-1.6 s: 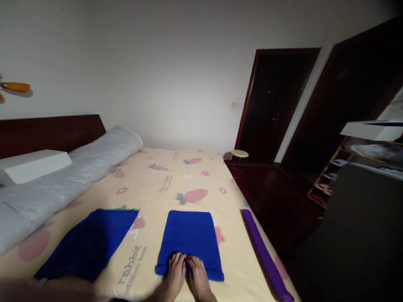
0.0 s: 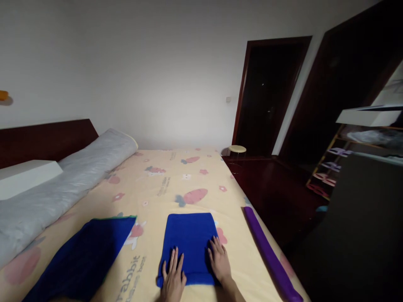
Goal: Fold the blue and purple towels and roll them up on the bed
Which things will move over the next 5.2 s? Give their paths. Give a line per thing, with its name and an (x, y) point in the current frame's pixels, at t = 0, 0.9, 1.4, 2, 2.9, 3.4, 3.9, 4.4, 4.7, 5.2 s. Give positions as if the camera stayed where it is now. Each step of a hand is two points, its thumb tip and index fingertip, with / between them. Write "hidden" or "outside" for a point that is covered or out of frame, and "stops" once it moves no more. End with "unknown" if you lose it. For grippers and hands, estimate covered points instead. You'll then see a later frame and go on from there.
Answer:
left hand: (177, 274)/(183, 253) (166, 253)/(168, 246) (164, 252)/(166, 245) (164, 289)/(176, 274) (158, 285)/(163, 280) (155, 284)/(159, 273) (184, 283)/(190, 275) (166, 280)/(176, 268) (177, 272)/(182, 262) (184, 273)/(191, 264)
right hand: (208, 249)/(207, 241) (214, 250)/(214, 239) (216, 253)/(212, 247) (217, 287)/(209, 275) (218, 285)/(213, 276) (224, 281)/(221, 271) (196, 284)/(191, 279) (208, 285)/(199, 271) (201, 270)/(197, 262) (194, 274)/(188, 263)

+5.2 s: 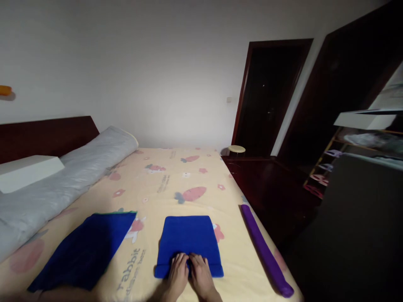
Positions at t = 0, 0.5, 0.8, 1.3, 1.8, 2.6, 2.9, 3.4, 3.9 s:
left hand: (183, 266)/(190, 258) (173, 256)/(176, 247) (178, 283)/(188, 269) (162, 277)/(171, 264) (165, 257)/(169, 254) (169, 257)/(172, 246) (179, 256)/(187, 251) (175, 248)/(177, 237) (174, 246)/(175, 235)
right hand: (193, 267)/(187, 257) (208, 254)/(206, 244) (199, 284)/(192, 272) (212, 275)/(205, 268) (210, 260)/(205, 251) (204, 254)/(204, 245) (194, 256)/(188, 253) (201, 244)/(203, 236) (207, 241)/(206, 234)

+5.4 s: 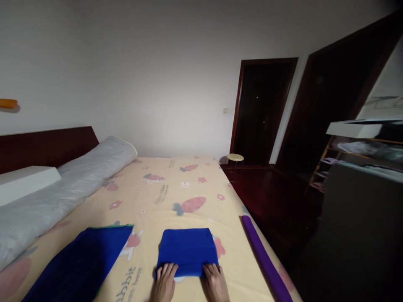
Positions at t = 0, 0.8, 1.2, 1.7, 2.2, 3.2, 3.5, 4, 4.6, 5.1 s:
blue towel: (187, 252) (185, 267) (186, 264) (185, 264) (185, 261) (186, 263) (186, 262) (186, 263) (186, 272) (185, 271)
left hand: (167, 281)/(178, 266) (167, 286)/(175, 278) (173, 282)/(178, 271) (169, 279)/(173, 270) (180, 276)/(183, 266) (163, 267)/(165, 256) (181, 280)/(188, 271) (162, 295)/(172, 277) (164, 289)/(170, 281) (174, 295)/(185, 277)
right hand: (207, 274)/(201, 268) (207, 283)/(201, 275) (203, 288)/(195, 273) (202, 276)/(197, 268) (188, 272)/(184, 265) (204, 259)/(204, 250) (196, 282)/(190, 274) (211, 282)/(206, 271) (210, 285)/(206, 278) (195, 291)/(190, 274)

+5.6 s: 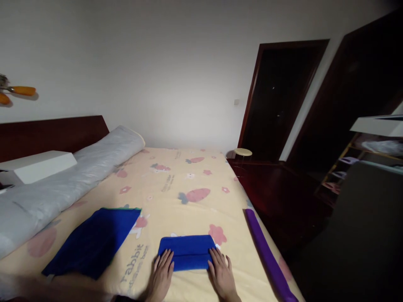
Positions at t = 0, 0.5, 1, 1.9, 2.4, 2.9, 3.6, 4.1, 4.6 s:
blue towel: (188, 253) (188, 252) (187, 248) (188, 253) (187, 248) (185, 242) (185, 240) (186, 238) (188, 238)
left hand: (170, 264)/(175, 252) (181, 277)/(190, 257) (179, 250)/(179, 243) (169, 272)/(175, 256) (164, 257)/(169, 250) (175, 254)/(180, 239) (179, 249)/(182, 235) (171, 245)/(174, 231) (168, 244)/(174, 231)
right hand: (209, 263)/(208, 249) (192, 273)/(188, 256) (194, 249)/(195, 243) (198, 268)/(193, 252) (211, 255)/(207, 246) (207, 245)/(205, 237) (189, 251)/(185, 237) (202, 242)/(199, 229) (205, 240)/(202, 229)

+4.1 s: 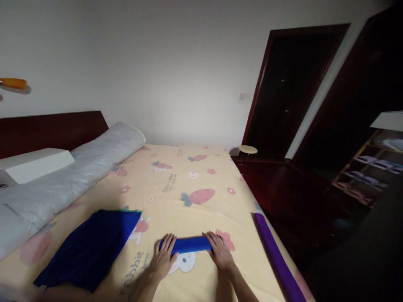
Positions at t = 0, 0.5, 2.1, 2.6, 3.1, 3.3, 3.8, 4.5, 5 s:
blue towel: (190, 244) (191, 241) outside hidden outside outside outside outside outside
left hand: (173, 252)/(176, 236) (170, 250)/(176, 235) outside unknown
right hand: (206, 248)/(204, 234) (210, 246)/(206, 233) (204, 281)/(217, 276) (200, 291)/(214, 293) (210, 267)/(218, 264) (212, 263)/(220, 261) (213, 291)/(210, 252) (206, 270)/(209, 259) (235, 257)/(240, 251)

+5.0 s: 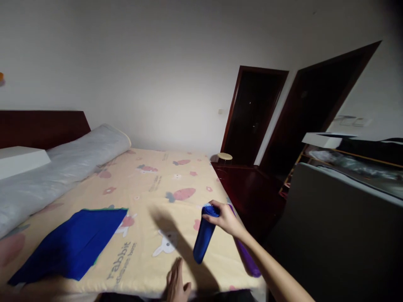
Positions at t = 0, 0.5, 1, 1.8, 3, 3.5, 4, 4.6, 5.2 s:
blue towel: (205, 235) (226, 233) (229, 213) (226, 229) (228, 231) stops
blue towel: (73, 243) (73, 243) (73, 243) (73, 243) (77, 241) (92, 237) (110, 233) (171, 249) (182, 248)
left hand: (184, 282)/(183, 259) (180, 284)/(182, 263) (180, 285)/(182, 265) (180, 286)/(182, 265) (94, 262)/(99, 257) unknown
right hand: (205, 216)/(209, 214) (228, 215)/(230, 212) (234, 218)/(230, 212) (237, 261)/(230, 247) unknown

